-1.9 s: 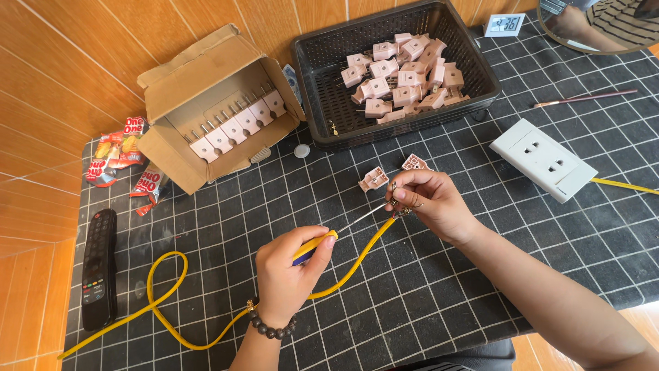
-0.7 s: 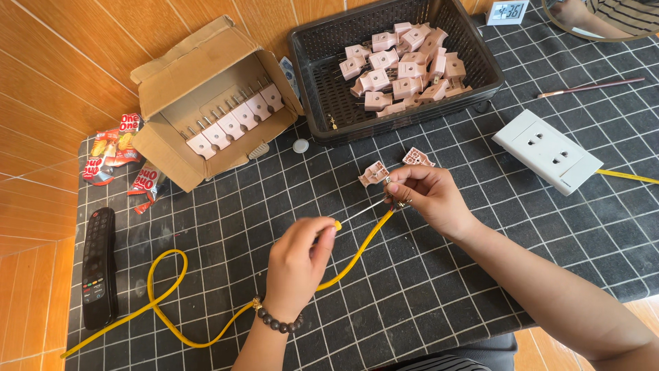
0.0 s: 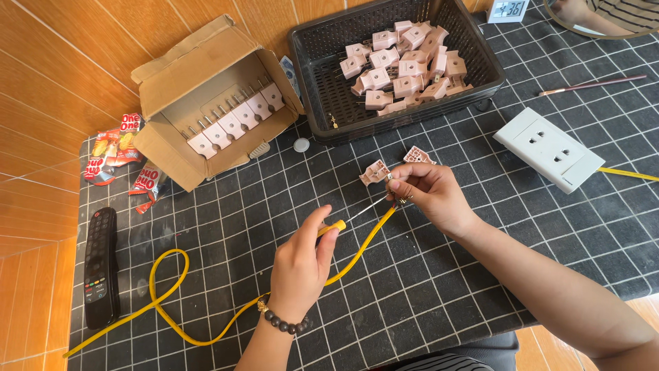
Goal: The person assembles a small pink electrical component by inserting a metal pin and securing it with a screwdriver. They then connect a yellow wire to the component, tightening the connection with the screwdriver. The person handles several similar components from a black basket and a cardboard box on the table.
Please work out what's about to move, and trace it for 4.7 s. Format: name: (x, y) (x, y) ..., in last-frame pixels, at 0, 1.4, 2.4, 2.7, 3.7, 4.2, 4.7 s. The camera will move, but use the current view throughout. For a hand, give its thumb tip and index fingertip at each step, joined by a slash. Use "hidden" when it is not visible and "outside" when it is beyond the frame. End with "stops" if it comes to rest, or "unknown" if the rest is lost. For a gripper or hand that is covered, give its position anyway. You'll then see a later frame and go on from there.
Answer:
yellow and blue screwdriver: (338, 226) (299, 207) (307, 220) stops
pink plug shell half: (375, 173) (375, 173) (375, 173) (375, 173) (373, 207) (376, 182) (396, 166)
left hand: (334, 236)/(330, 212) (297, 213)/(298, 198) (372, 252)/(364, 256) (371, 251)/(367, 252) (371, 250)/(365, 250) (372, 251)/(366, 250) (373, 252)/(358, 256)
right hand: (392, 185)/(389, 183) (388, 180)/(384, 177) (395, 183)/(391, 178) (393, 179)/(383, 176) (374, 220)/(362, 198) (381, 189)/(374, 180) (402, 163)/(387, 160)

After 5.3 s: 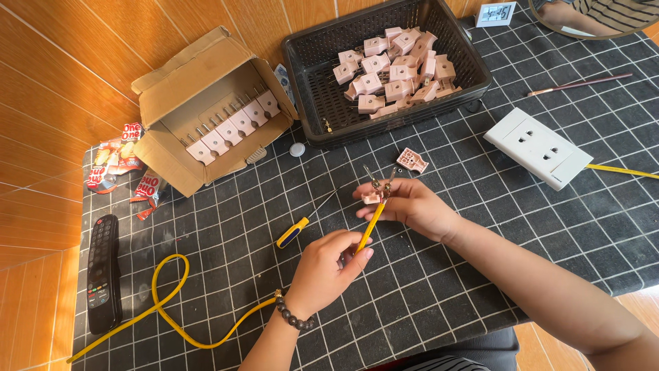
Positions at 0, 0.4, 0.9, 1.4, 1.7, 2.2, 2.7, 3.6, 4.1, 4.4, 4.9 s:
pink plug shell half: (372, 198) (360, 189) (387, 195) (397, 202) (374, 212) (388, 208) (384, 204) (384, 209) stops
pink plug shell half: (412, 161) (412, 161) (412, 161) (412, 161) (412, 161) (412, 161) (412, 161) (403, 161) (393, 171) (391, 175) (379, 183)
right hand: (376, 203)/(359, 193) (392, 173)/(372, 175) (387, 192)/(380, 174) (382, 208)/(369, 190) (368, 219)/(361, 205) (381, 214)/(379, 198) (374, 199)/(388, 200) (399, 162)/(401, 162) (391, 173)/(377, 175) (389, 179)/(377, 178) (387, 200)/(364, 179)

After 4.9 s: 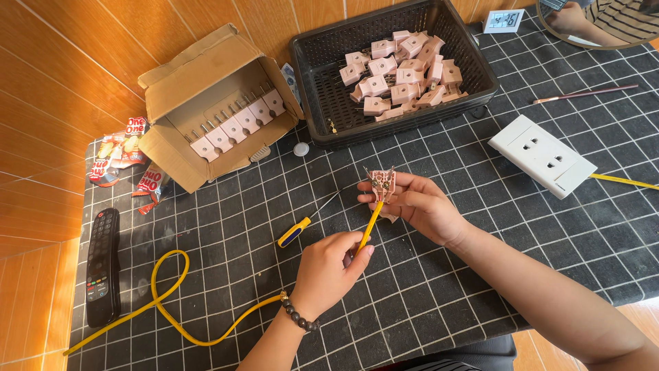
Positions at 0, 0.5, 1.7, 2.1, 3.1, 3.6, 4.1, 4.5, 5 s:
yellow cable with metal pins: (372, 223) (373, 224) (376, 225) (376, 227) (368, 239) (357, 269) (357, 272) (357, 275) (352, 274)
pink plug shell half: (383, 183) (382, 187) (385, 188) (384, 189) (375, 201) (365, 231) (365, 235) (367, 238) (364, 263)
left hand: (369, 248)/(366, 248) (370, 247)/(365, 249) (374, 250)/(366, 253) (375, 252)/(366, 255) (345, 228)/(346, 222) (353, 236)/(366, 223) (352, 239)/(363, 230) (353, 240)/(363, 232) (346, 234)/(356, 227)
right hand: (390, 201)/(368, 179) (379, 197)/(364, 181) (381, 192)/(368, 182) (381, 192)/(367, 185) (369, 206)/(357, 201) (357, 244)/(351, 243) (357, 252)/(361, 256) (357, 260)/(369, 261) (358, 256)/(349, 241)

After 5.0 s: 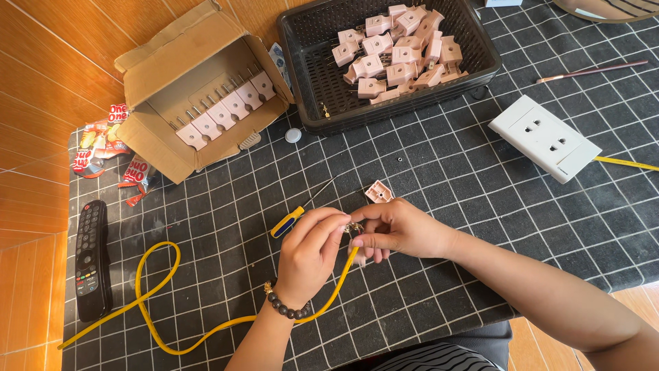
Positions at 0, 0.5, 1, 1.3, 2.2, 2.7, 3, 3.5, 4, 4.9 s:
yellow cable with metal pins: (347, 266) (346, 250) (348, 251) (349, 251) (349, 253) (346, 252) (346, 254) stops
pink plug shell half: (359, 255) (357, 263) (363, 221) (365, 200) (356, 217) (351, 221) (350, 222) (352, 222) stops
right hand: (353, 248)/(344, 232) (354, 293)/(356, 241) (360, 242)/(353, 208) (377, 199)/(352, 184) (351, 217)/(340, 221) (362, 233)/(333, 212) (354, 232)/(333, 215) (349, 234)/(334, 216) (347, 234)/(334, 215) (349, 231)/(341, 216)

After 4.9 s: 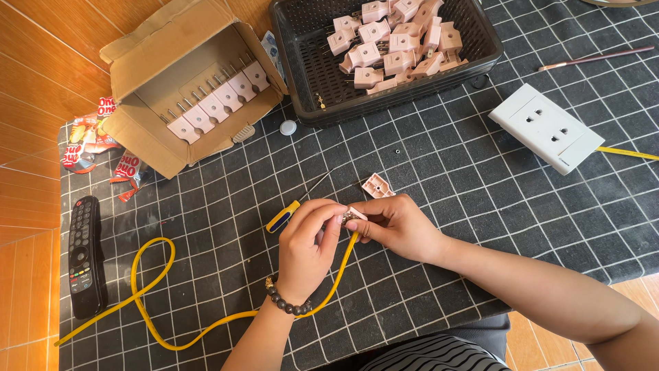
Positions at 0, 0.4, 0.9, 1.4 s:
yellow cable with metal pins: (348, 251) (349, 252) (359, 218) (355, 212)
pink plug shell half: (354, 216) (356, 217) (358, 205) (355, 198)
left hand: (340, 218)/(346, 208) (342, 218)/(346, 206) (352, 215)/(338, 190) (356, 222)/(350, 202)
right hand: (347, 226)/(338, 211) (351, 228)/(342, 211) (357, 197)/(349, 203) (356, 192)/(356, 198)

